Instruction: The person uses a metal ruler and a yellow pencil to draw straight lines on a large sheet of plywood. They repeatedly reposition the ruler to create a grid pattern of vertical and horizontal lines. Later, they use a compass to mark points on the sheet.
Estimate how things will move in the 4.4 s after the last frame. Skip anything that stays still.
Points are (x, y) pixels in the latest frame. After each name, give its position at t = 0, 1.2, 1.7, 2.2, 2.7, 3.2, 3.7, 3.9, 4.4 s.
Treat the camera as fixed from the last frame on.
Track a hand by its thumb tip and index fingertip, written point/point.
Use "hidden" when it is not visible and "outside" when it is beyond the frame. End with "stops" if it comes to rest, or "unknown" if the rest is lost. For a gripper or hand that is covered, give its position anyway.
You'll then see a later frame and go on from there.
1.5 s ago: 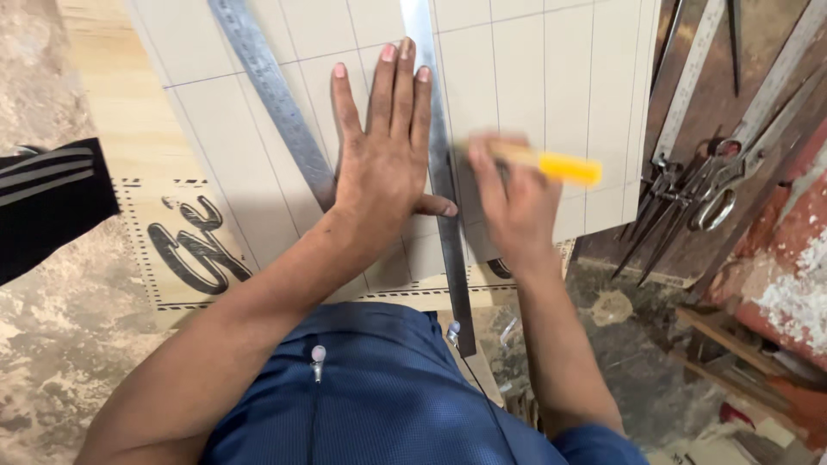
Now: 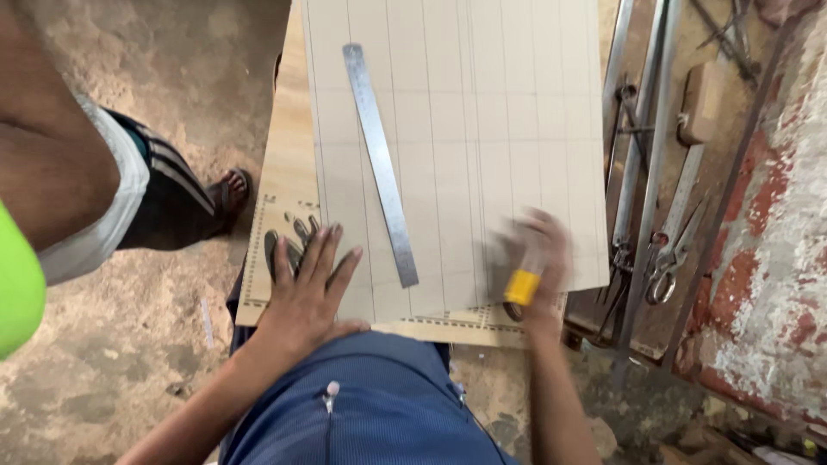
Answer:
large beige sheet with grid lines: (455, 142) (449, 128) (378, 106) (362, 154) (355, 177) (378, 176) stops
short steel ruler: (381, 165) (551, 164) (458, 198) (482, 288) (450, 203) (494, 225) (495, 196) (495, 196) (490, 200)
pen with yellow cap: (529, 269) (568, 268) (494, 337) (581, 331) (566, 225) (548, 271) (542, 279) stops
left hand: (367, 326)/(355, 246) (239, 254)/(229, 230) (152, 64)/(151, 44) (152, 56)/(141, 39) (236, 151)/(240, 131) (431, 283)/(493, 244) (468, 265)/(505, 202) stops
right hand: (545, 234)/(535, 223) (560, 241)/(562, 245) (483, 299)/(482, 291) (557, 283)/(565, 300) (568, 216)/(559, 172) (517, 242)/(519, 235) (500, 247)/(506, 244) stops

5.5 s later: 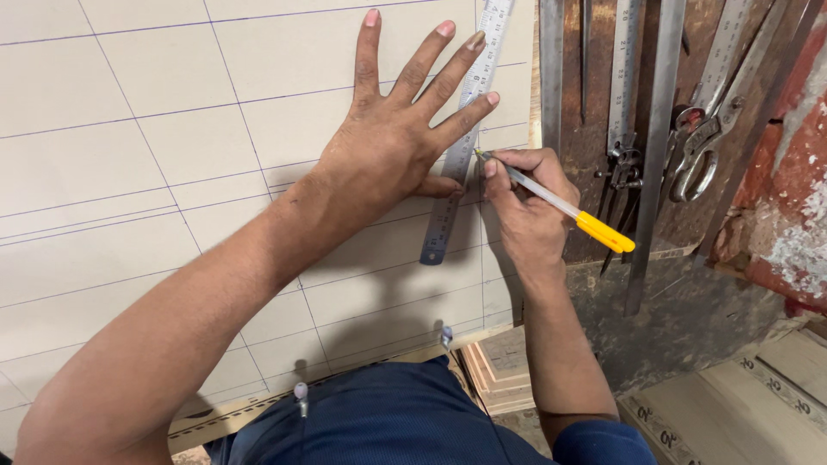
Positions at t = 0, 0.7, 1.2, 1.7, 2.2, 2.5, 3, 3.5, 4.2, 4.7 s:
short steel ruler: (470, 114) (474, 114) (467, 115) (469, 113) (467, 117) (467, 115) (464, 115) (353, 107) (323, 115) (325, 118)
pen with yellow cap: (556, 201) (565, 184) (560, 191) (565, 187) (567, 190) (569, 191) (571, 198) (590, 189) (452, 188) (454, 193)
left hand: (453, 199)/(493, 102) (455, 198)/(498, 99) (449, 195)/(495, 95) (447, 198)/(490, 97) (451, 199)/(491, 93) (451, 198)/(488, 92) (455, 198)/(491, 91) (386, 186)/(357, 66) (368, 205)/(327, 95) (370, 209)/(326, 95)
right hand: (490, 163)/(499, 158) (502, 148)/(506, 138) (496, 156)/(498, 150) (501, 151)/(508, 144) (500, 151)/(511, 146) (501, 153)/(512, 150) (502, 161)/(515, 159) (530, 155)/(539, 152) (383, 168)/(389, 159) (386, 169)/(394, 160)

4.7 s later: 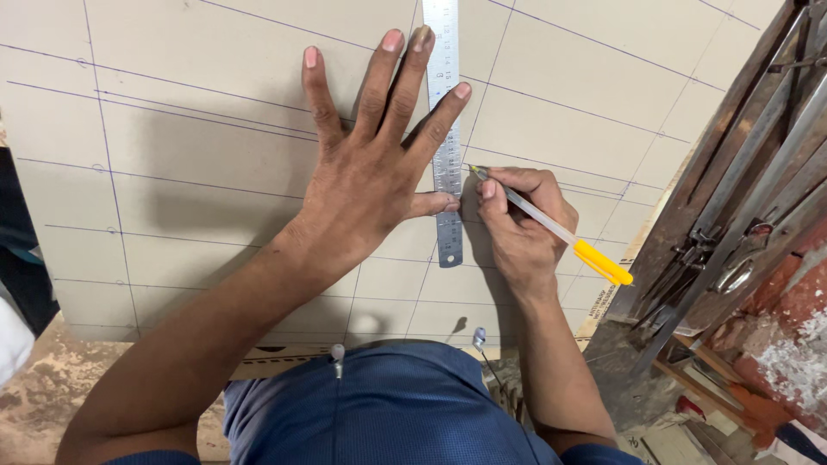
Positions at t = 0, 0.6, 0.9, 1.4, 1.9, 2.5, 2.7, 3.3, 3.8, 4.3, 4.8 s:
large beige sheet with grid lines: (385, 145) (385, 145) (385, 145) (385, 145) (385, 145) (385, 145) (385, 145) (385, 145) (415, 120) (413, 130) (407, 121)
short steel ruler: (445, 114) (443, 90) (442, 87) (441, 84) (436, 83) (438, 85) (438, 83) (425, 81) stops
pen with yellow cap: (550, 225) (545, 225) (547, 224) (547, 224) (534, 213) (540, 221) (545, 217) (576, 209) (563, 200) stops
left hand: (452, 212)/(464, 95) (452, 209)/(466, 79) (458, 211)/(466, 78) (457, 210)/(467, 76) (453, 214)/(463, 75) (455, 210)/(462, 74) (456, 207)/(462, 73) (446, 196)/(438, 55) (128, 57)/(69, 3) (128, 100)/(87, 73) (89, 73)/(63, 43)
right hand: (488, 181)/(498, 175) (481, 180)/(492, 173) (481, 177)/(491, 171) (480, 175)/(491, 169) (479, 170)/(485, 154) (477, 169)/(487, 161) (478, 169)/(487, 160) (508, 167)/(516, 163) (518, 150)/(523, 136) (512, 149)/(516, 141) (504, 148)/(510, 148)

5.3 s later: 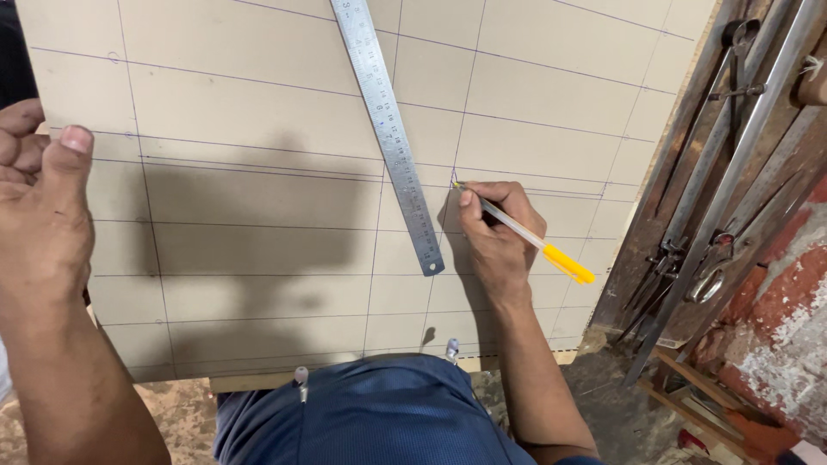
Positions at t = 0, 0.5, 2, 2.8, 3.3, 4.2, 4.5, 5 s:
large beige sheet with grid lines: (381, 168) (426, 149) (468, 165) stops
short steel ruler: (388, 127) (388, 127) (464, 131) (464, 134) (464, 136) stops
pen with yellow cap: (525, 232) (580, 231) (553, 231) (551, 233) (556, 226) stops
left hand: (83, 126)/(51, 107) (176, 169)/(192, 174) (458, 227)/(493, 125) (460, 231)/(493, 127) (456, 232)/(496, 129) stops
right hand: (468, 192)/(476, 191) (523, 186)/(525, 175) (497, 194)/(502, 188) (490, 194)/(497, 188) (492, 193)/(497, 186) (496, 186)/(498, 182) stops

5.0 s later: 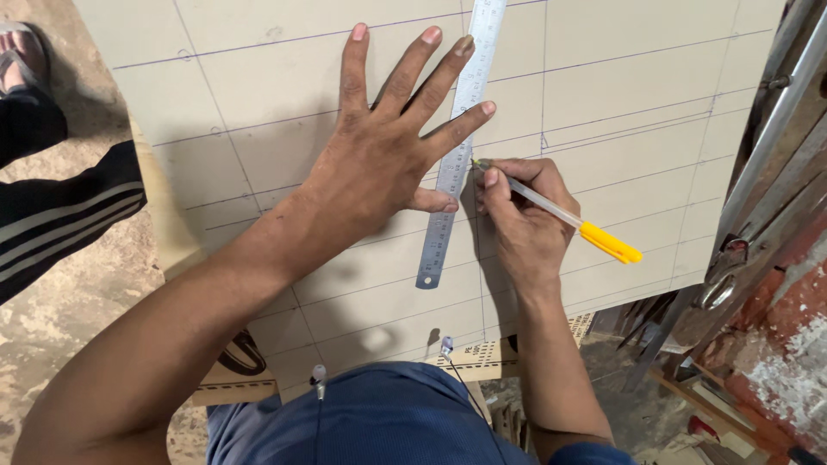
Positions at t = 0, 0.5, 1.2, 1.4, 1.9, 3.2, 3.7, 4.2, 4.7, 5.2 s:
short steel ruler: (460, 127) (456, 126) (256, 193) (266, 180) (264, 170) (258, 164) (263, 162) (245, 173) (247, 167) (257, 169)
pen with yellow cap: (558, 211) (553, 215) (477, 243) (428, 223) (422, 218) (406, 205) (411, 204) (411, 205) (416, 203) (468, 204)
left hand: (446, 220)/(490, 113) (446, 221)/(487, 110) (337, 245)/(272, 141) (344, 237)/(277, 133) (347, 231)/(277, 126) (345, 220)/(269, 112) (348, 221)/(271, 111) (340, 233)/(255, 128) (339, 232)/(255, 127) (337, 231)/(263, 121)
right hand: (493, 170)/(498, 169) (490, 176)/(497, 175) (424, 206)/(429, 196) (359, 199)/(362, 187) (356, 193)/(361, 182) (338, 182)/(337, 168) (336, 180)/(344, 174) (336, 174)/(342, 167) (337, 182)/(346, 177) (393, 193)/(403, 194)

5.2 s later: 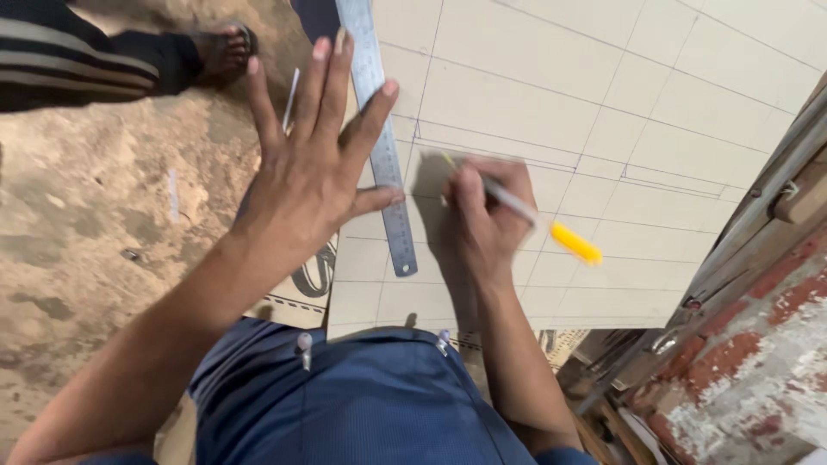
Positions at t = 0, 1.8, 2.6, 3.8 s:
large beige sheet with grid lines: (578, 158) (601, 117) (577, 149) (569, 138)
short steel ruler: (379, 127) (376, 248) stops
pen with yellow cap: (527, 212) (556, 295) (504, 231) (585, 218)
left hand: (402, 208)/(387, 89) outside (388, 46)/(360, 11) (356, 41)/(336, 10)
right hand: (462, 187)/(468, 191) (523, 256)/(518, 242) (469, 191)/(472, 180) (567, 177)/(566, 168)

